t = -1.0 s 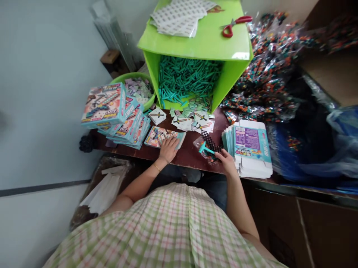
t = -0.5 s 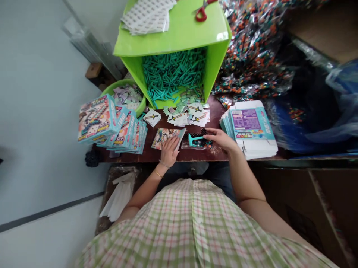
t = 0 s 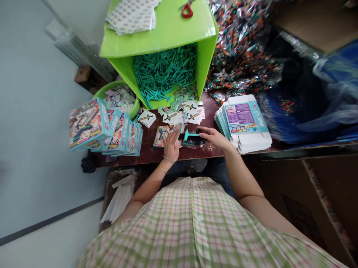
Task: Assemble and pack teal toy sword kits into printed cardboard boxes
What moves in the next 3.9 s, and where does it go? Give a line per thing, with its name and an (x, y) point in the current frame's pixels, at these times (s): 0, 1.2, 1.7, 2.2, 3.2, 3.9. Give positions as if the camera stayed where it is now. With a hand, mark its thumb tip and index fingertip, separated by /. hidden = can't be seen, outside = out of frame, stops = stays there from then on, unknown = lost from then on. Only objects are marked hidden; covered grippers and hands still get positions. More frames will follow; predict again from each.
printed teal toy box: (168, 136) (186, 129) (183, 125) (185, 135) (179, 140) (177, 142)
sword kit with teal hilt, black blade and bead bag: (193, 138) (187, 133) hidden hidden hidden hidden
left hand: (177, 141)/(180, 132) (171, 118)/(175, 125) (170, 119)/(174, 129) unknown
right hand: (198, 134)/(196, 128) (191, 130)/(187, 129) (180, 140)/(174, 131) (206, 126)/(188, 127) (179, 133)/(173, 130) (176, 138)/(172, 134)

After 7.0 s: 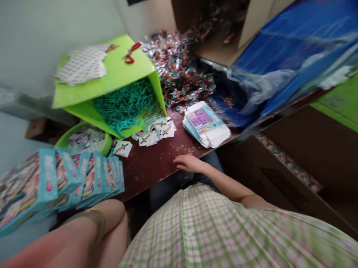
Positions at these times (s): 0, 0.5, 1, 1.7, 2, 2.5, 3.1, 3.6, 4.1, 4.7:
printed teal toy box: (206, 123) (207, 123) (169, 150) (158, 158) (164, 179) (161, 181) (163, 181) (163, 181) (162, 182) (151, 152)
right hand: (177, 164)/(172, 163) (209, 123)/(214, 121) unknown

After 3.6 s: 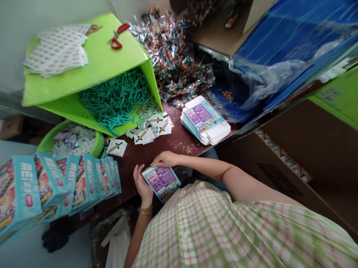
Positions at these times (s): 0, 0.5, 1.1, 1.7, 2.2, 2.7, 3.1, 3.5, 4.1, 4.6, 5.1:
printed teal toy box: (161, 181) (160, 181) (147, 151) (146, 151) (146, 148) (135, 149) (137, 167) stops
clear bag of colored beads: hidden hidden hidden hidden hidden (175, 130) (169, 150) stops
white sword picture card: hidden hidden hidden hidden hidden hidden hidden hidden (154, 126) (154, 136) (150, 154)
left hand: (140, 172)/(141, 164) (145, 176)/(145, 172) (152, 167)/(145, 159) (154, 171)/(153, 161) (146, 158)/(149, 155) (122, 158)/(128, 153) (147, 174)/(149, 169) (166, 178)/(162, 171) (152, 157)/(154, 155) (151, 162)/(155, 159) (147, 153)/(148, 152)
right hand: (152, 166)/(149, 167) (159, 169)/(156, 168) (155, 153)/(152, 150) (203, 91)/(201, 89) unknown

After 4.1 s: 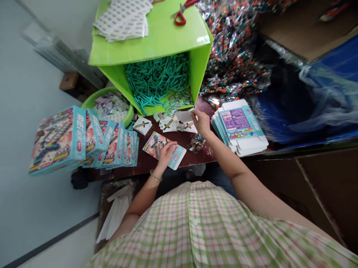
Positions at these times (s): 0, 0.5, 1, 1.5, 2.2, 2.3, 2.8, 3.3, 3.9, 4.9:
printed teal toy box: (164, 150) (164, 150) (164, 150) (164, 150) (164, 150) (164, 150) (163, 150) (162, 153) (149, 153) (163, 146)
white sword picture card: (184, 116) (181, 126) (174, 142) (157, 120) (165, 145) (165, 147) (190, 135) (195, 144) hidden hidden
left hand: (175, 145)/(176, 144) (174, 149)/(176, 149) (171, 140)/(171, 139) (154, 122)/(155, 122) (165, 144)/(163, 143) (164, 145)/(161, 143) (181, 164)/(177, 149) (158, 144)/(159, 143) (135, 152)/(138, 150) (168, 161)/(174, 150)
right hand: (191, 115)/(188, 114) (182, 124)/(179, 125) (176, 132)/(181, 138) (196, 121)/(198, 129) (190, 110)/(187, 112) (194, 108)/(192, 111) (193, 135)/(194, 133) (197, 145)/(195, 143) (183, 155)/(181, 148) (202, 115)/(200, 113)

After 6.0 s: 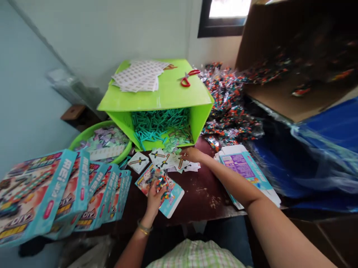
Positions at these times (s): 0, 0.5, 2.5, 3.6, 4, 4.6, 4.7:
clear bag of colored beads: (163, 188) hidden (212, 194) (225, 195) (225, 199) (210, 201) (202, 201)
black perforated sword blade: hidden hidden (219, 177) (228, 191) (228, 194) (210, 196) (204, 198)
right hand: (182, 155)/(180, 155) (162, 144)/(160, 140) (228, 205)/(224, 204) (231, 206)/(232, 195) (231, 213)/(229, 200) (218, 215)/(217, 201) (211, 214)/(208, 199)

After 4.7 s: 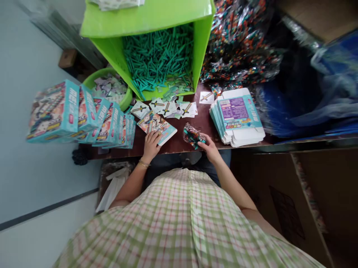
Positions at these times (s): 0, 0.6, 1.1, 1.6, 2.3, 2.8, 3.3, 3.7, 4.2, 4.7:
printed teal toy box: (157, 127) (169, 125) (172, 123) (167, 117) (172, 125) (172, 126) (173, 125) (173, 125) (174, 126) (172, 129)
clear bag of colored beads: (193, 136) (192, 136) (193, 123) (170, 122) hidden hidden hidden hidden hidden hidden
black perforated sword blade: (194, 133) (192, 127) (196, 119) (176, 111) hidden hidden hidden hidden hidden hidden
left hand: (159, 141)/(162, 134) (179, 135)/(183, 127) (179, 131)/(184, 124) (161, 118)/(166, 115) (153, 114)/(158, 115) (165, 123)/(164, 120) (162, 124)/(164, 121) (163, 123)/(163, 120) (164, 122)/(164, 120) (161, 122)/(166, 118)
right hand: (197, 142)/(198, 135) (195, 135)/(194, 127) (186, 123)/(189, 113) (174, 121)/(174, 118) (176, 121)/(173, 118) (181, 121)/(182, 120) (183, 116)/(181, 116) (179, 117)/(181, 115) (181, 117)/(179, 114) (170, 123)/(165, 117)

